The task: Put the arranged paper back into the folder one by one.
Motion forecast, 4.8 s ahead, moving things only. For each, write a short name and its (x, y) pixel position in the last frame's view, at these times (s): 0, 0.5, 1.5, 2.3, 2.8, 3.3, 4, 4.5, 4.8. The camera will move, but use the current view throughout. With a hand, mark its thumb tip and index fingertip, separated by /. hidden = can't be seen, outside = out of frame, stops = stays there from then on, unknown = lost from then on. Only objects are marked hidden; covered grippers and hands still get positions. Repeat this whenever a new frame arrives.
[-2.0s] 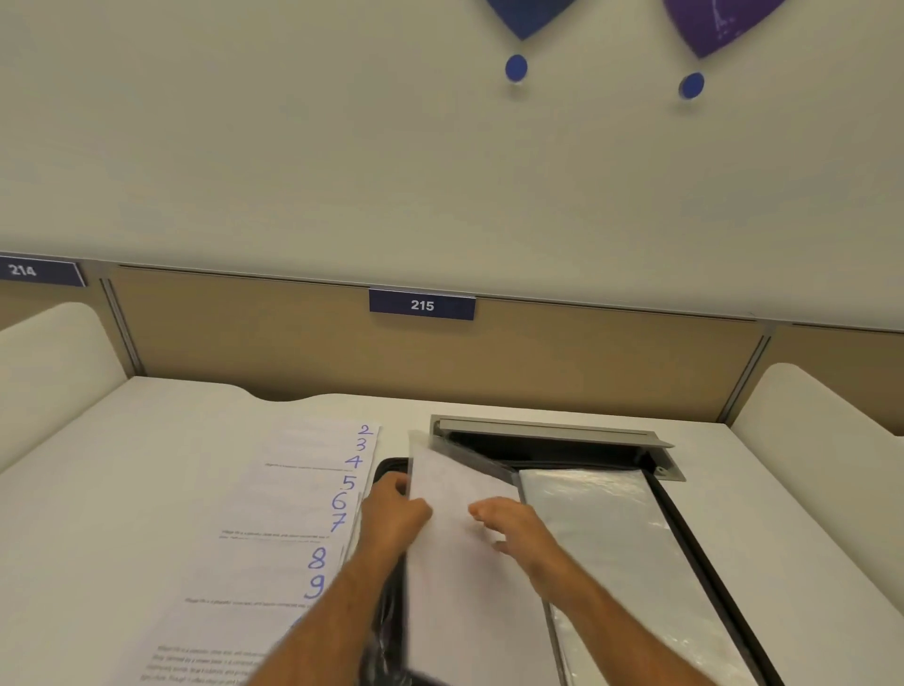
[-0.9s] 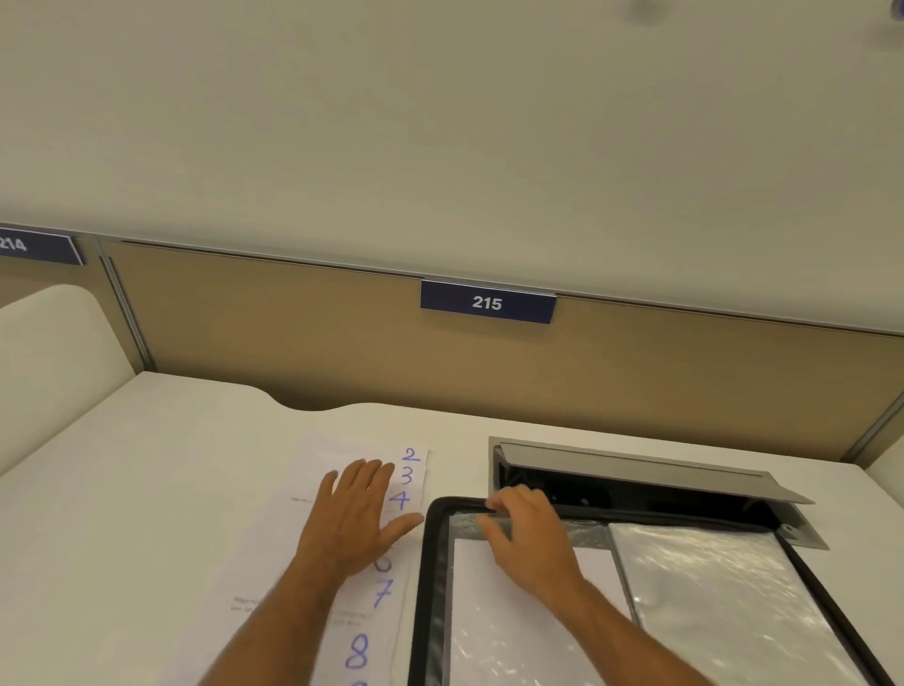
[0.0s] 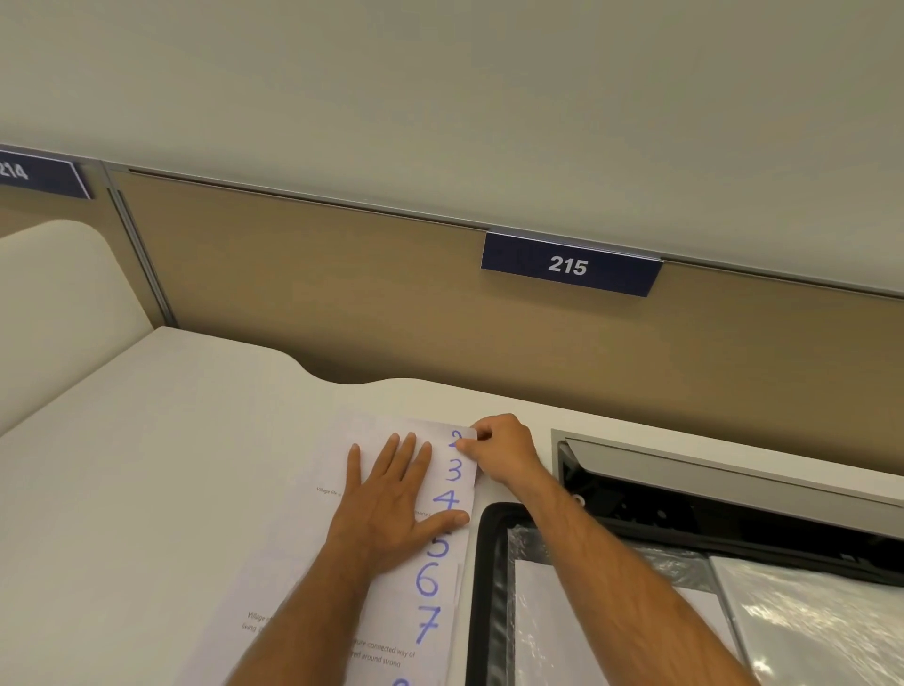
printed sheet numbered 2: (403, 427) (434, 395) (570, 398) (797, 673) outside outside outside outside outside
clear plastic sleeve: (819, 622) (819, 622) (819, 622) (819, 622) (819, 622) (819, 622) outside stops
left hand: (462, 512)/(429, 434) (463, 514)/(430, 430) (507, 466)/(411, 397) (710, 667)/(702, 651) (759, 636)/(762, 656) (829, 605)/(791, 549) (762, 603)/(775, 602) (766, 607)/(786, 612) (771, 613)/(788, 613)
right hand: (456, 437)/(464, 446) (491, 353)/(490, 349) (735, 272)/(730, 280) outside/(871, 672) outside outside outside outside outside

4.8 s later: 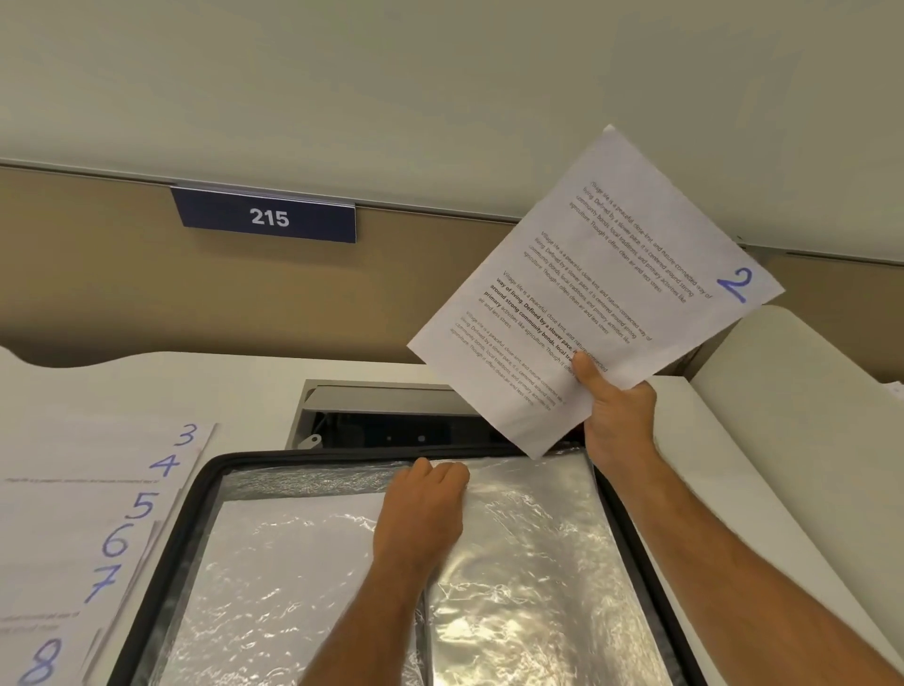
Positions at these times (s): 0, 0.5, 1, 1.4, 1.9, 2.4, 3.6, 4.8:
printed sheet numbered 2: (586, 294) (539, 328) (581, 304) (565, 317) (559, 306) (550, 349) (521, 401) (509, 403)
left hand: (457, 495)/(460, 492) (452, 505)/(460, 491) (455, 509)/(462, 493) (463, 500)/(467, 483) (473, 471)/(474, 469) (483, 462)/(479, 457) (454, 460)/(448, 457) (524, 473)/(522, 470)
right hand: (571, 360)/(587, 339) (529, 391)/(545, 365) (556, 376)/(569, 357) (552, 386)/(566, 366) (542, 380)/(555, 351) (559, 397)/(565, 374) (548, 431)/(538, 403) (546, 418)/(537, 401)

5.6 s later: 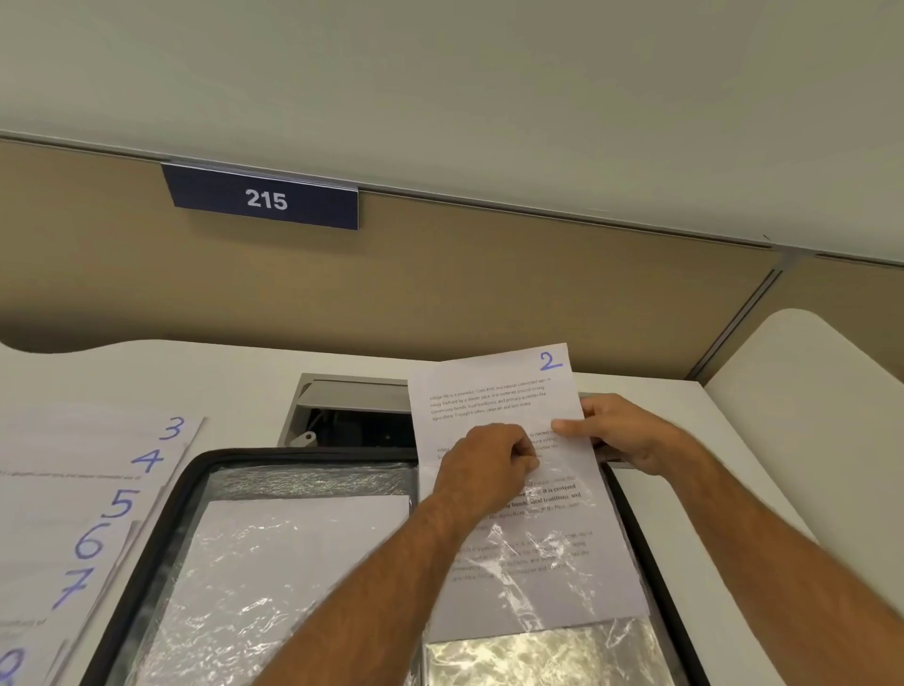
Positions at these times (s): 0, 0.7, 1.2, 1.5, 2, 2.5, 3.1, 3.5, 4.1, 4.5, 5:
printed sheet numbered 2: (523, 502) (538, 580) (524, 585) (533, 599) (535, 615) (538, 614) (538, 625) (541, 639) (580, 662) outside outside
clear plastic sleeve: (537, 580) (539, 583) (532, 603) (532, 603) (532, 603) (532, 603) (540, 622) (546, 645) outside outside outside
left hand: (536, 455)/(531, 453) (539, 463)/(534, 449) (422, 495)/(384, 438) (410, 515)/(376, 438) (409, 516)/(376, 440) (409, 515)/(375, 442) (403, 511)/(373, 443) (381, 584)/(371, 509) outside/(282, 643) (398, 615)/(382, 567) (275, 619)/(275, 565)
right hand: (552, 422)/(546, 422) (561, 474)/(567, 470) (508, 496)/(510, 463) (518, 498)/(531, 492) (498, 505)/(495, 490) (490, 507)/(498, 493) (570, 493)/(579, 463) (602, 603)/(598, 571) (649, 637)/(635, 610) (504, 591)/(503, 559) (320, 593)/(301, 609)

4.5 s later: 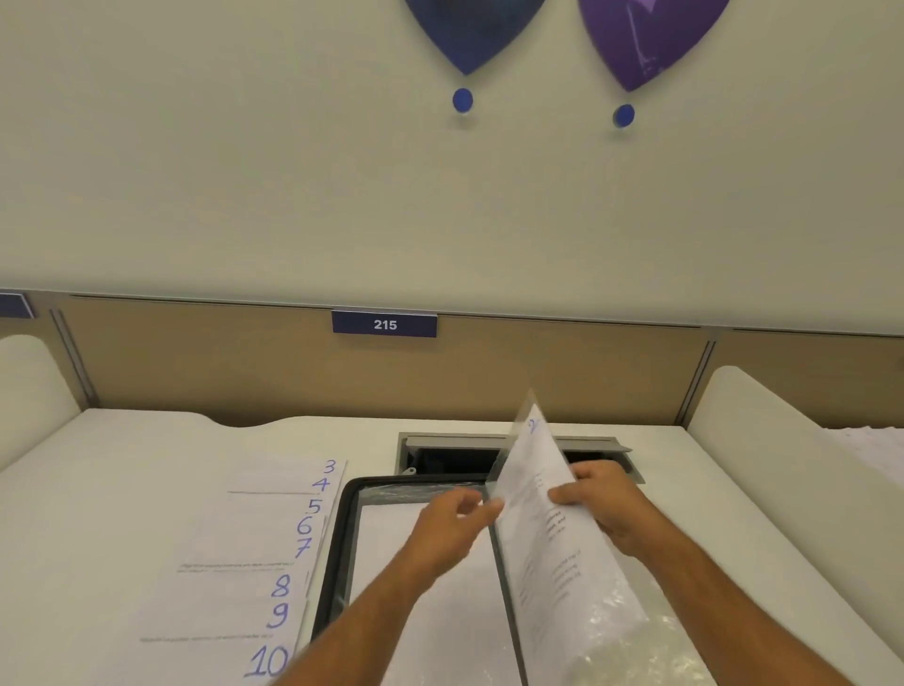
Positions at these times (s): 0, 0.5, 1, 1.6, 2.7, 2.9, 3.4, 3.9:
printed sheet numbered 2: (558, 559) (460, 580) (420, 580) (432, 523) stops
clear plastic sleeve: (558, 559) (459, 581) (420, 573) (432, 519) stops
left hand: (503, 499)/(487, 497) (447, 510)/(439, 495) (379, 592)/(357, 563) (373, 596)/(367, 547) (325, 525)/(302, 506) (326, 525)/(303, 503) (327, 527)/(304, 503) (322, 520)/(299, 497)
right hand: (548, 495)/(546, 485) (466, 497)/(454, 513) (433, 621)/(452, 598) (469, 583)/(464, 578) (349, 481)/(363, 476) (334, 470)/(346, 453) (311, 468)/(327, 461) (318, 444)/(328, 444)

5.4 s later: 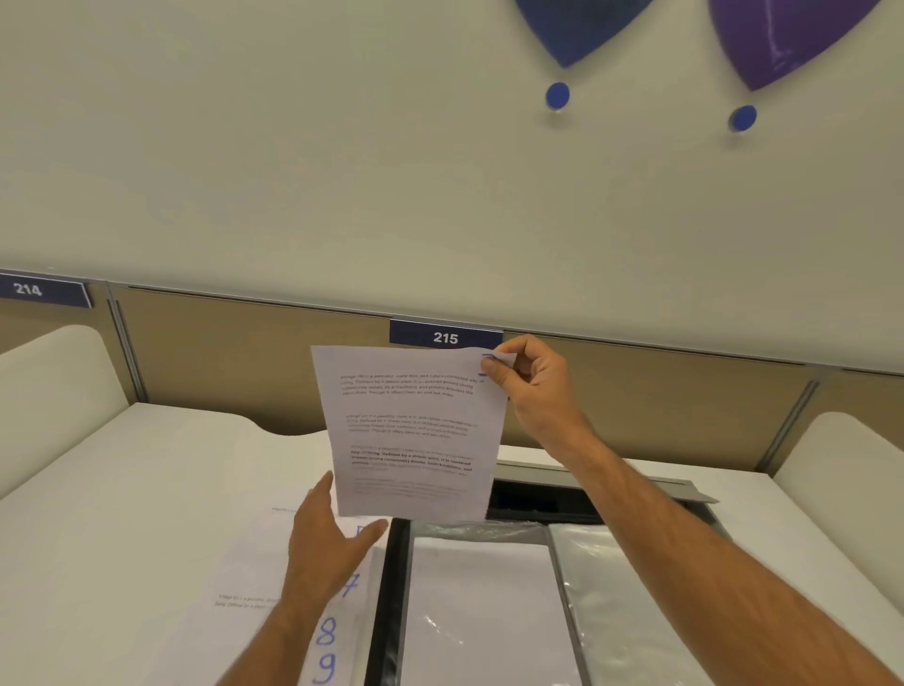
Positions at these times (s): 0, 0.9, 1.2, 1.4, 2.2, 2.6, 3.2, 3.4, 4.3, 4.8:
printed sheet numbered 3: (415, 431) (573, 556) (608, 555) (637, 544) (722, 466) (709, 458) (721, 431) (696, 419) (641, 468) (618, 470)
clear plastic sleeve: (621, 615) (621, 615) (621, 615) (621, 615) (621, 615) (637, 617) (638, 618) (638, 617) (642, 605) (638, 599)
left hand: (388, 517)/(337, 470) (536, 579)/(527, 571) (566, 568)/(556, 563) (553, 538)/(560, 553) (591, 523)/(576, 496) (581, 565)/(585, 546) (576, 568)/(583, 555) (575, 569)/(582, 553) (594, 534)/(588, 532) (575, 527)/(574, 526)
right hand: (487, 360)/(494, 363) (636, 555)/(628, 532) (652, 587)/(638, 556) (676, 574)/(665, 547) (720, 503)/(725, 490) (699, 495)/(707, 486) (698, 476)/(700, 466) (679, 466)/(688, 448) (660, 483)/(655, 466) (646, 489)/(637, 477)

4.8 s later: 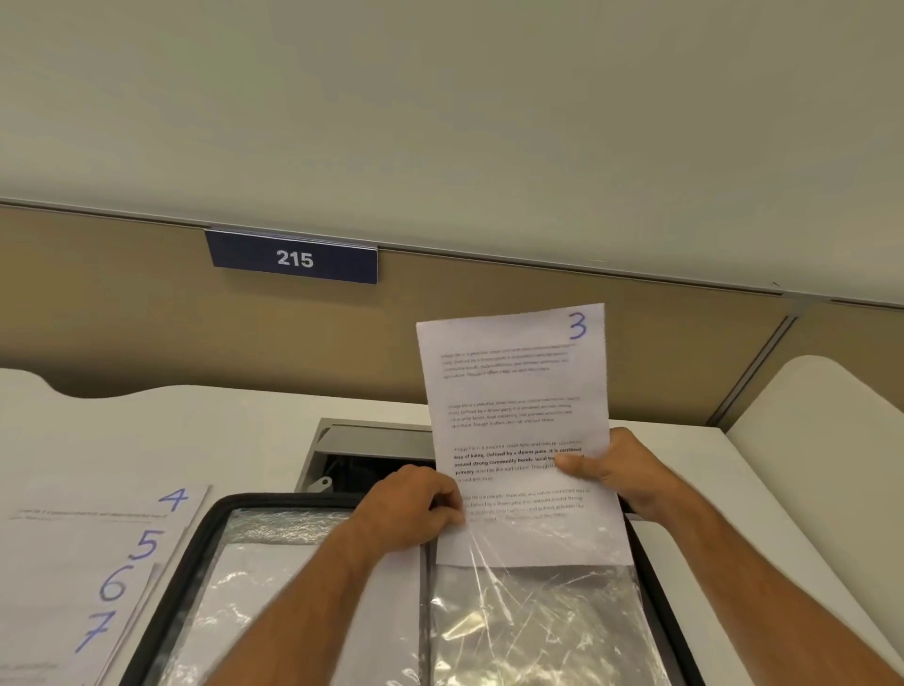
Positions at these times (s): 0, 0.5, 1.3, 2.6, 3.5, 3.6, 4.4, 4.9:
printed sheet numbered 3: (523, 438) (519, 482) (531, 547) (535, 611) (540, 619) (540, 622) (547, 646) outside
clear plastic sleeve: (537, 601) (538, 607) (537, 604) (534, 607) (539, 611) (539, 614) (548, 633) outside
left hand: (459, 516)/(459, 514) (472, 514)/(468, 514) (477, 521)/(469, 517) (478, 517)/(476, 511) (478, 514)/(476, 506) (477, 514)/(476, 505) (472, 535)/(459, 473) (423, 655)/(393, 568)
right hand: (553, 466)/(549, 445) (561, 482)/(552, 471) (564, 480)/(559, 480) (575, 530)/(579, 534) (528, 538)/(531, 532) (526, 544)/(530, 533) (582, 560)/(613, 542) (601, 646)/(621, 590)

